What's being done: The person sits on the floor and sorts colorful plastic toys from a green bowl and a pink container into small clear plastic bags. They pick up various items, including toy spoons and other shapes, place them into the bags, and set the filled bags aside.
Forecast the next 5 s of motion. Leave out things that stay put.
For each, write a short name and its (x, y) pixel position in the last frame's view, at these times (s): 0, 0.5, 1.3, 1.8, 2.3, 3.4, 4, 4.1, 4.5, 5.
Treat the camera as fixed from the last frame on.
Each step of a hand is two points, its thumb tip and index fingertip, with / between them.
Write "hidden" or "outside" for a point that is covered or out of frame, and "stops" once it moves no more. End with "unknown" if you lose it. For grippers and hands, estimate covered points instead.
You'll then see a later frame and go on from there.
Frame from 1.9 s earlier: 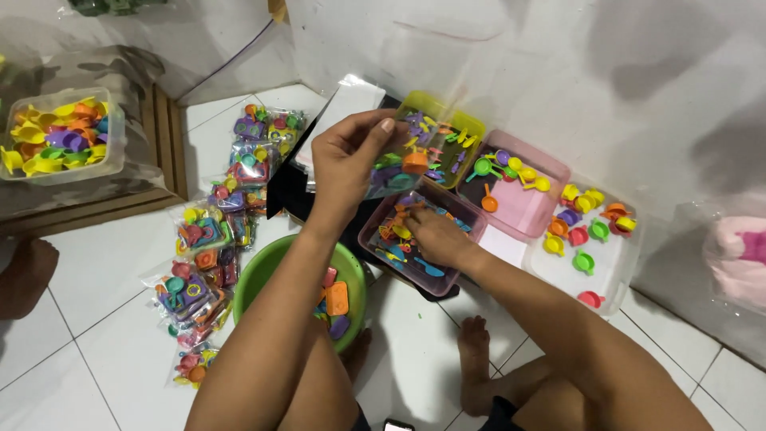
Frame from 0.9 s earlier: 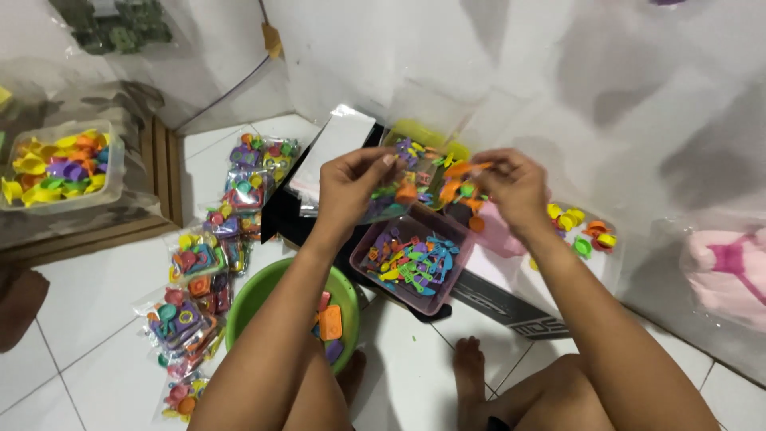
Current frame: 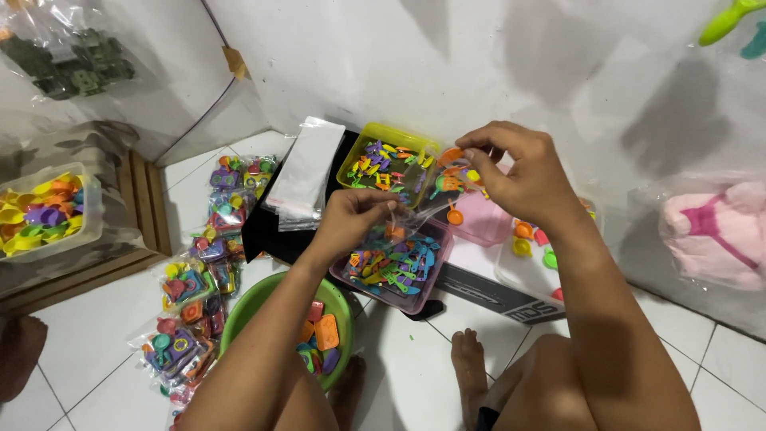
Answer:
clear plastic bag of toys: (405, 213) (409, 212) (417, 187) (420, 193) (424, 202) stops
orange toy utensil set: (452, 171) (428, 184) (420, 150) (420, 155) (424, 200) (422, 193) (427, 191) (426, 191) stops
left hand: (395, 206)/(399, 196) (406, 200)/(408, 190) (422, 222)/(408, 173) (420, 232)/(417, 208) (428, 236)/(421, 221) (433, 236)/(424, 211) (435, 230)/(426, 201) (434, 232)/(426, 204) stops
right hand: (470, 152)/(459, 148) (470, 145)/(450, 122) (440, 162)/(441, 151) (440, 160)/(444, 141) (434, 184)/(436, 148) (431, 194)/(431, 163) (425, 190)/(433, 180) (432, 185)/(431, 175) (430, 187)/(432, 174) (428, 200)/(432, 191)

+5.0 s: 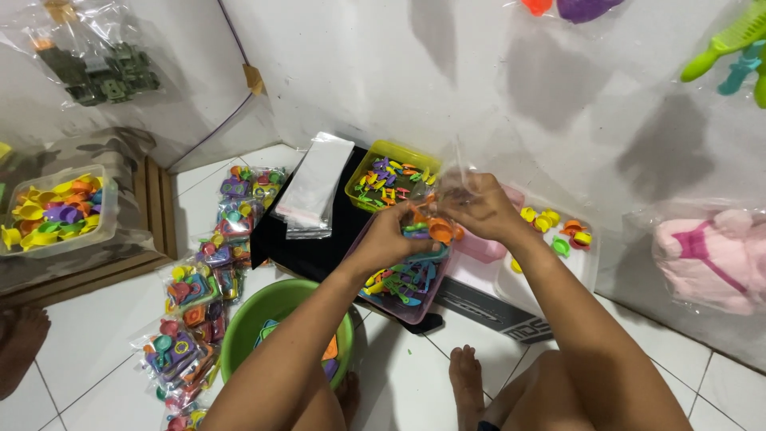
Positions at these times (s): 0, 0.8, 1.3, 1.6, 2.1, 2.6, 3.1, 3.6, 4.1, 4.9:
clear plastic bag of toys: (433, 214) (429, 211) (427, 200) (428, 199) (426, 203) (428, 195) (433, 201) (430, 205) stops
orange toy utensil set: (430, 210) (428, 202) (425, 192) (428, 188) (425, 190) (428, 181) (428, 191) (429, 197) stops
left hand: (442, 250)/(434, 219) (432, 248)/(424, 221) (429, 235)/(413, 204) (426, 222)/(414, 200) (418, 208)/(411, 200) (417, 206)/(411, 196) (420, 219)/(413, 203) (425, 224)/(414, 207) (426, 222)/(414, 205) (422, 224)/(415, 212)
right hand: (436, 213)/(440, 205) (437, 204)/(449, 202) (440, 191)/(453, 174) (442, 189)/(452, 174) (424, 209)/(433, 181) (425, 205)/(438, 192) (442, 189)/(443, 174) (444, 199)/(445, 184) (440, 195)/(454, 197) (443, 192)/(446, 187)

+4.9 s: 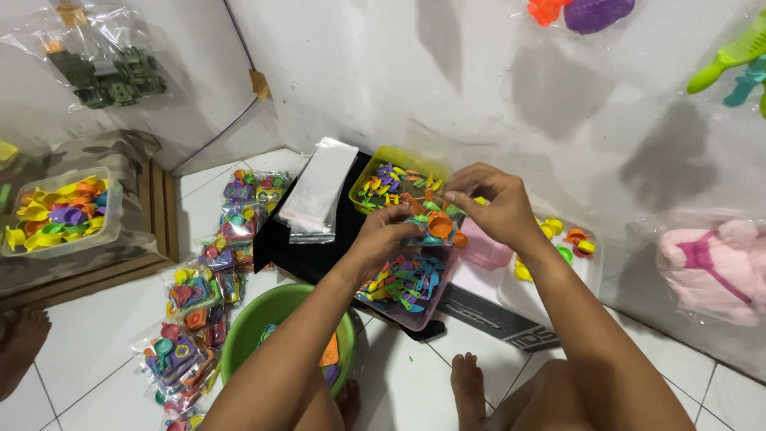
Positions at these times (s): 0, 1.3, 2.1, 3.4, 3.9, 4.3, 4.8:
left hand: (426, 230)/(419, 218) (421, 215)/(417, 213) (431, 228)/(422, 216) (432, 236)/(427, 222) (429, 230)/(423, 211) stops
right hand: (447, 199)/(450, 193) (432, 216)/(445, 202) (439, 201)/(446, 188) (447, 199)/(444, 188) (453, 197)/(455, 185) (442, 193)/(447, 182) (470, 203)/(451, 193)

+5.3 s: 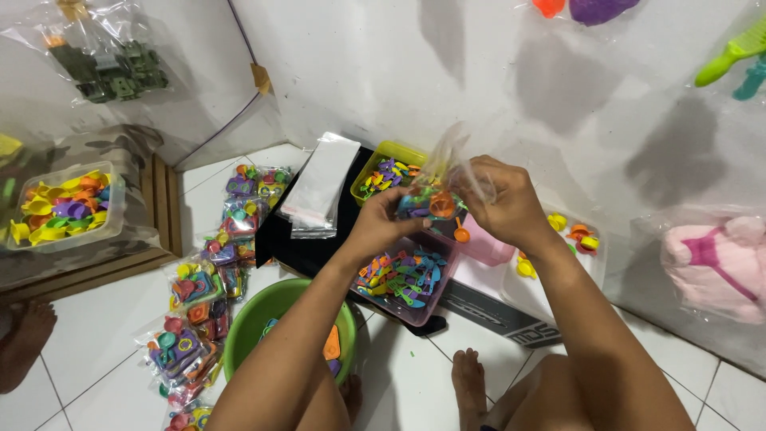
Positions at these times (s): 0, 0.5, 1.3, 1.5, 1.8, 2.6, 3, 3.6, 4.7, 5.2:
clear plastic bag of toys: (434, 194) (428, 190) (434, 193) (436, 193) (433, 197) (426, 185) (426, 187) (426, 190) (417, 202) (427, 196)
left hand: (432, 224)/(423, 202) (421, 222)/(417, 202) (432, 223)/(422, 193) (431, 222)/(422, 192) (431, 223)/(422, 195) (428, 213)/(417, 193) (430, 218)/(420, 199) (427, 214)/(419, 203) (396, 177)/(409, 187) (436, 223)/(423, 184)
right hand: (456, 187)/(457, 197) (441, 189)/(452, 176) (449, 184)/(447, 184) (458, 176)/(459, 171) (450, 187)/(450, 178) (429, 203)/(446, 173) (432, 201)/(441, 165) (439, 188)/(443, 175) (445, 181)/(448, 177) (454, 168)/(453, 167)

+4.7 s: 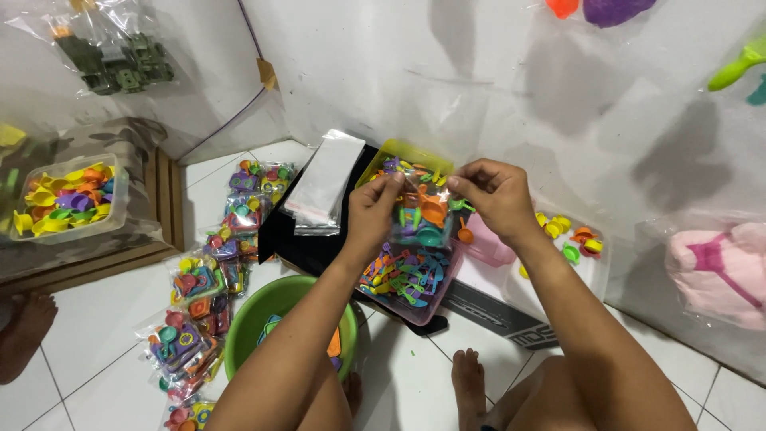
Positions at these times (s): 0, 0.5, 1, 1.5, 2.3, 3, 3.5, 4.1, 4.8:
clear plastic bag of toys: (423, 201) (433, 195) (426, 195) (425, 195) (423, 198) (421, 201) (420, 196) (409, 199) (425, 173)
left hand: (403, 175)/(415, 186) (441, 223)/(429, 184) (404, 178)/(418, 184) (404, 177)/(409, 176) (398, 175)/(384, 173) (405, 192)/(407, 173) (407, 190)/(402, 187) (388, 161)/(383, 154) (421, 205)/(408, 173)
right hand: (451, 181)/(454, 177) (460, 168)/(459, 167) (453, 177)/(454, 168) (456, 174)/(458, 166) (459, 180)/(455, 174) (450, 195)/(448, 183) (454, 187)/(454, 182) (422, 228)/(430, 182) (435, 205)/(442, 175)

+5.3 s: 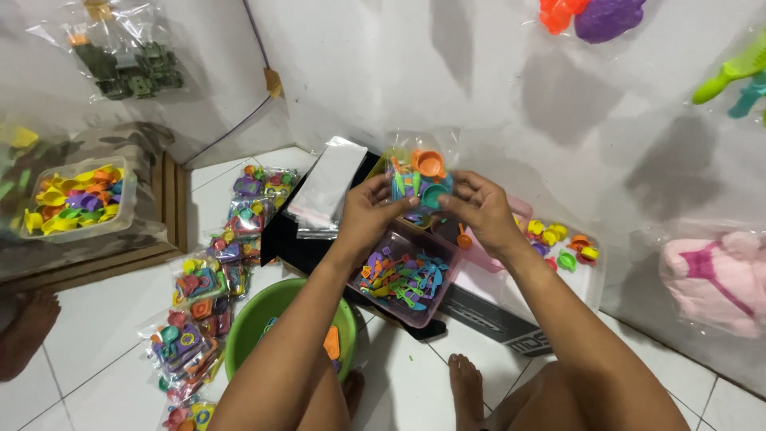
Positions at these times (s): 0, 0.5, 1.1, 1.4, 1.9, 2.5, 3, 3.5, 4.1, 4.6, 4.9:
clear plastic bag of toys: (421, 175) (111, 212) (178, 416) (170, 412) (166, 416) (166, 416) (166, 416) (166, 416) hidden hidden hidden
empty clear plastic bag: hidden hidden hidden hidden hidden (325, 241) (330, 243) (333, 245) (353, 223) (382, 228) (368, 225)
left hand: (419, 203)/(403, 177) (162, 234)/(157, 218) (184, 423)/outside (182, 411)/(148, 428) (311, 272)/(316, 243) (307, 260)/(306, 257) (311, 261)/(307, 258) (311, 266)/(303, 262) (327, 231)/(331, 227) (379, 231)/(381, 222) (363, 219)/(355, 210)

